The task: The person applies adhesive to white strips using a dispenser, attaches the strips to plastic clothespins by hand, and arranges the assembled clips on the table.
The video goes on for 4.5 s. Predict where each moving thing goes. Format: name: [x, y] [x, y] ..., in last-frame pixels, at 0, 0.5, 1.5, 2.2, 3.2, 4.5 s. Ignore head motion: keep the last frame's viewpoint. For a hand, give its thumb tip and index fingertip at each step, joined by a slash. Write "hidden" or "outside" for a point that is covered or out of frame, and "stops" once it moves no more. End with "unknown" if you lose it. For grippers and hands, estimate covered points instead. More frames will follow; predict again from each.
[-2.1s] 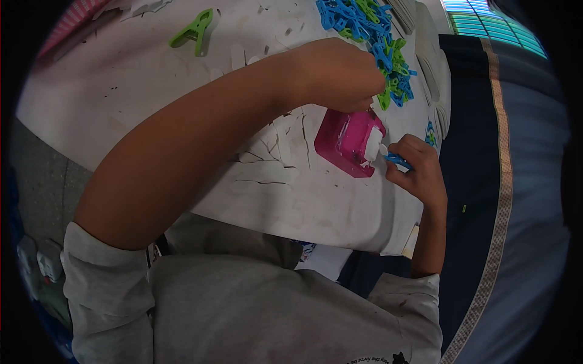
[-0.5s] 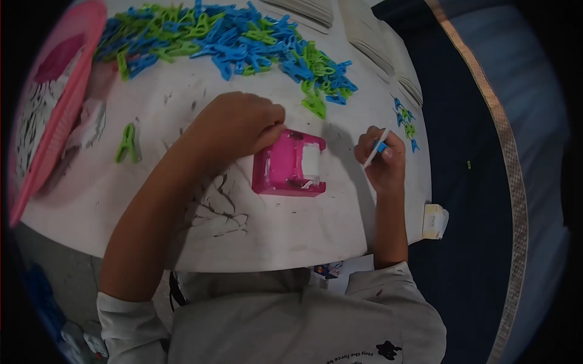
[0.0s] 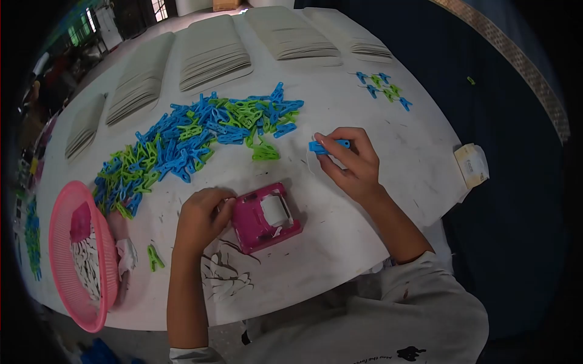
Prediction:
blue clothespin with white strip: [327, 147] [363, 117] [392, 124] [404, 115] [405, 110] [404, 110]
right hand: [324, 155]/[317, 135] [351, 124]/[355, 112] [386, 127]/[395, 122] [401, 122]/[404, 123] stops

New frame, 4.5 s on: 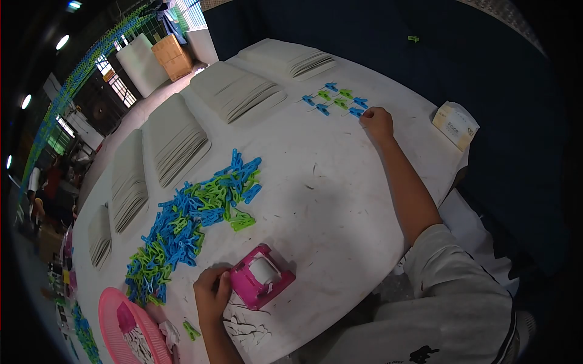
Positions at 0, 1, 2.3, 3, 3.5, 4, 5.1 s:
blue clothespin with white strip: [357, 113] [357, 112] [348, 121] stops
white strip: hidden hidden [202, 287] [248, 283] [239, 270] [247, 273] [248, 271]
left hand: [225, 274]/[226, 271] [227, 275]/[226, 272] [209, 287]/[203, 282] [246, 288]/[238, 283] [235, 281]/[222, 274] [240, 282]/[232, 276] [239, 281]/[232, 278]
right hand: [362, 120]/[365, 119] [362, 120]/[365, 119] [285, 178]/[290, 176] [256, 287]/[245, 284] [255, 269]/[242, 266] [257, 271]/[249, 267] [258, 270]/[250, 267]

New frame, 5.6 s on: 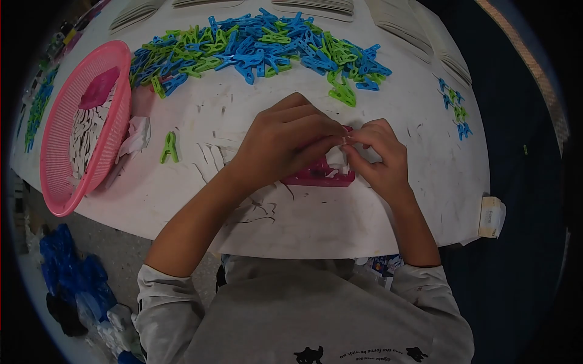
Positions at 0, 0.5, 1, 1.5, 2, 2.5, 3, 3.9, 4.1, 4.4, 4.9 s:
left hand: [332, 142]/[339, 132] [323, 144]/[336, 130] [318, 145]/[332, 133] [317, 145]/[328, 133] [318, 146]/[327, 135] [317, 147]/[325, 137] unknown
right hand: [346, 147]/[348, 138] [347, 147]/[349, 138] [349, 147]/[349, 139] [351, 149]/[349, 141] [354, 150]/[348, 141] [355, 151]/[351, 143] stops

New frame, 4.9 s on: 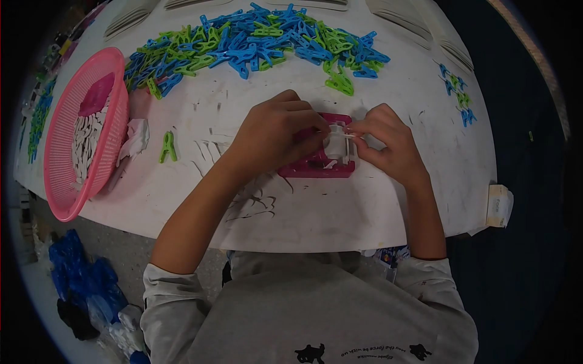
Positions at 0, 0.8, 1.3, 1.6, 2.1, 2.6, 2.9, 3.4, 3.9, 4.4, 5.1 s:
white strip: [343, 135] [355, 132] [336, 121] [335, 118] [337, 121] [296, 98] [298, 102] [315, 114] [338, 126] stops
left hand: [316, 138]/[323, 128] [325, 139]/[326, 132] [324, 139]/[325, 129] [323, 135]/[324, 125] [324, 131]/[325, 120] [292, 95]/[298, 96] [294, 96]/[293, 102] [309, 118]/[311, 109] [318, 133]/[326, 121] [323, 135]/[326, 122] [312, 133]/[330, 123]
right hand: [358, 141]/[348, 129] [367, 136]/[358, 116] [336, 126]/[325, 99] [333, 122]/[321, 95] [339, 134]/[326, 90] [349, 100]/[351, 72] [347, 101]/[350, 84] [358, 98]/[366, 78] [352, 129]/[353, 117] [351, 136]/[347, 127] [354, 135]/[347, 128]

